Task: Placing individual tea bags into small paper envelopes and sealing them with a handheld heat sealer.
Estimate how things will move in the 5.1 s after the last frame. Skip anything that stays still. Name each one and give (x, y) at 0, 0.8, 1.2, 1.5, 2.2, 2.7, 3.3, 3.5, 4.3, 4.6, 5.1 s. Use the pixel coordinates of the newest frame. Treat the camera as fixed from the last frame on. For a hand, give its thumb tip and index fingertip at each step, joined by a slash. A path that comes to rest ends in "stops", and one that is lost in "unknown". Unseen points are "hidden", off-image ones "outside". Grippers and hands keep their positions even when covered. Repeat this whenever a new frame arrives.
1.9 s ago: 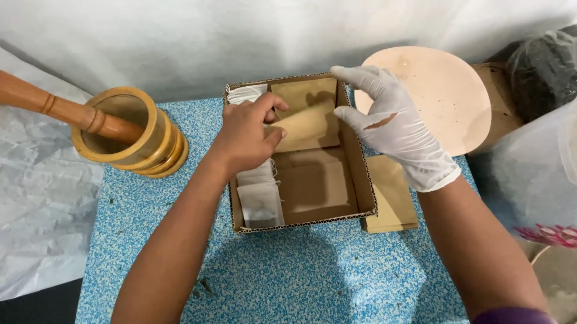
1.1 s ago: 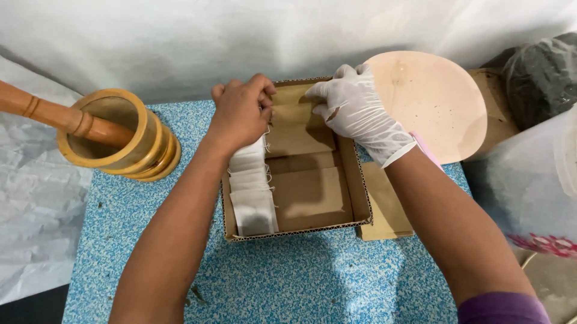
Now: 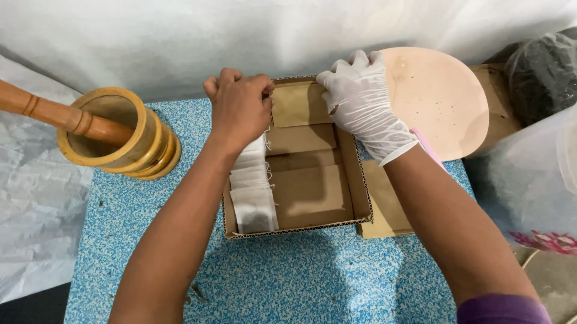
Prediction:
white tea bag: (253, 212) (253, 212) (253, 212) (253, 209) (270, 185) (280, 173) (290, 148) (285, 164) (279, 174) (279, 179) (282, 179)
white tea bag: hidden hidden hidden hidden (254, 214) (269, 198) (262, 201) (256, 209) (263, 207) stops
left hand: (263, 101)/(271, 100) (255, 150)/(254, 137) (249, 185)/(251, 178) (244, 195)/(244, 188) (252, 170)/(251, 177) (269, 194)/(263, 156) (234, 193)/(260, 199) (245, 193)/(249, 196) (257, 201)/(252, 191) (254, 199)/(248, 200) (243, 200)/(238, 205)
right hand: (334, 91)/(331, 91) (316, 119)/(312, 102) (274, 179)/(266, 173) (278, 195)/(269, 188) (268, 168)/(261, 153) (289, 160)/(283, 135) (298, 138)/(292, 121) (292, 147)/(286, 130) (286, 165)/(276, 151) (285, 168)/(277, 154) (291, 167)/(282, 154)

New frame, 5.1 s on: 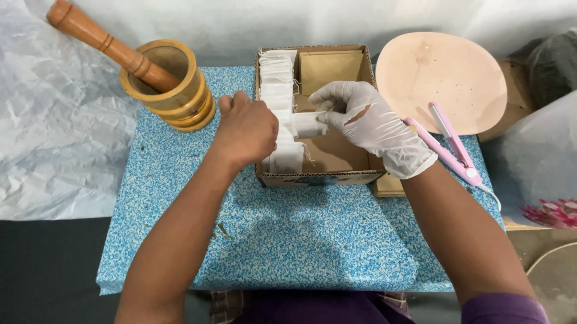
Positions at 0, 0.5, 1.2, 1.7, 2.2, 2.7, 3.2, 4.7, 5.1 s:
white tea bag: (308, 124) (310, 124) (308, 119) (328, 87) (325, 87) (327, 76) (326, 81) stops
pink handheld heat sealer: (447, 147) (447, 147) (447, 147) (447, 147) (447, 147) (447, 147) (437, 144) (378, 63) (341, 57)
left hand: (271, 145)/(267, 148) (273, 144)/(269, 143) (279, 132)/(278, 113) (312, 83)/(308, 80) (308, 80)/(305, 82) (312, 72)/(311, 58) (438, 118)/(449, 101) (319, 70)/(318, 52) (309, 75)/(309, 57)
right hand: (317, 115)/(310, 104) (321, 116)/(314, 103) (323, 107)/(316, 93) (338, 81)/(335, 69) (338, 79)/(337, 72) (345, 64)/(347, 54) (465, 131)/(468, 116) (378, 73)/(393, 33) (336, 65)/(349, 34)

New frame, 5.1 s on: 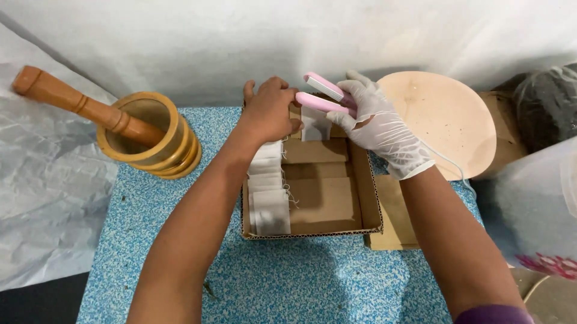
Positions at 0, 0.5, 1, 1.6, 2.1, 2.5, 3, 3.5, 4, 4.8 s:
white tea bag: (316, 125) (316, 125) (315, 133) (303, 126) (300, 140) (304, 141) (303, 139) (303, 146) (303, 143) (304, 149)
pink handheld heat sealer: (332, 98) (332, 106) (341, 104) (346, 108) (326, 120) (325, 122) (324, 123) (315, 127) (314, 128) (317, 131)
left hand: (299, 124)/(299, 106) (300, 134)/(296, 118) (298, 123)/(294, 121) (291, 118)/(291, 113) (286, 123)/(277, 118) (286, 127)/(278, 118) (289, 133)/(288, 132) (293, 136)/(287, 136) (289, 140)/(286, 138) (290, 143)/(287, 145)
right hand: (326, 117)/(338, 87) (328, 123)/(337, 97) (337, 124)/(350, 90) (346, 126)/(354, 94) (329, 142)/(331, 115) (325, 141)/(331, 121) (326, 141)/(332, 121) (321, 144)/(324, 119) (320, 144)/(324, 120) (318, 147)/(325, 125)

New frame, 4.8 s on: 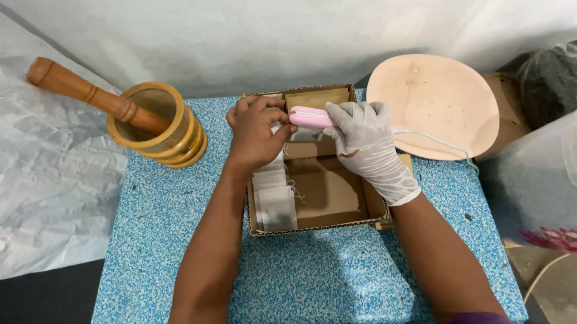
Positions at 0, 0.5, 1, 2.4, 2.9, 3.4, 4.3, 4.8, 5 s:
left hand: (293, 127)/(290, 129) (294, 140)/(289, 129) (292, 132)/(284, 130) (305, 136)/(290, 119) stops
right hand: (320, 130)/(326, 107) (321, 130)/(326, 107) (319, 135)/(323, 108) (317, 139)/(317, 111) (314, 136)/(319, 97) (316, 137)/(320, 100) (316, 134)/(314, 101) stops

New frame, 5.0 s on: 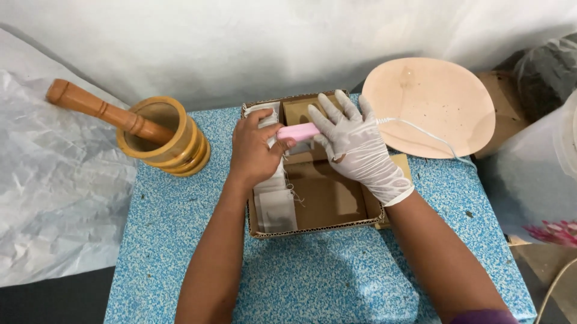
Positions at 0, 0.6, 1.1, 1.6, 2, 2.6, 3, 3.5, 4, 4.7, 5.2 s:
right hand: (313, 137)/(309, 108) (309, 145)/(308, 108) (309, 145)/(309, 108) (309, 145)/(309, 109) (310, 148)/(309, 108) (310, 150)/(309, 108) stops

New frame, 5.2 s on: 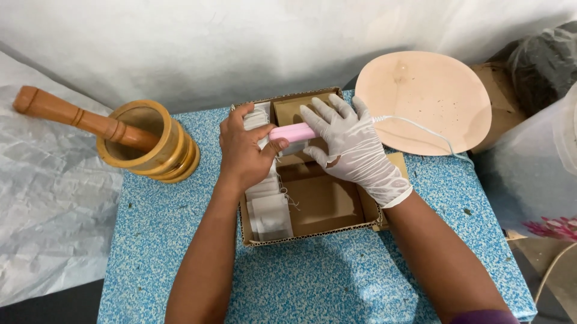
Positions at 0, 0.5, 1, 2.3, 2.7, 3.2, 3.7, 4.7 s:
right hand: (308, 153)/(300, 109) (308, 153)/(302, 109) (308, 153)/(300, 109) (308, 153)/(301, 109) (307, 153)/(302, 109) (308, 153)/(302, 109) (307, 153)/(301, 109) (304, 141)/(310, 122)

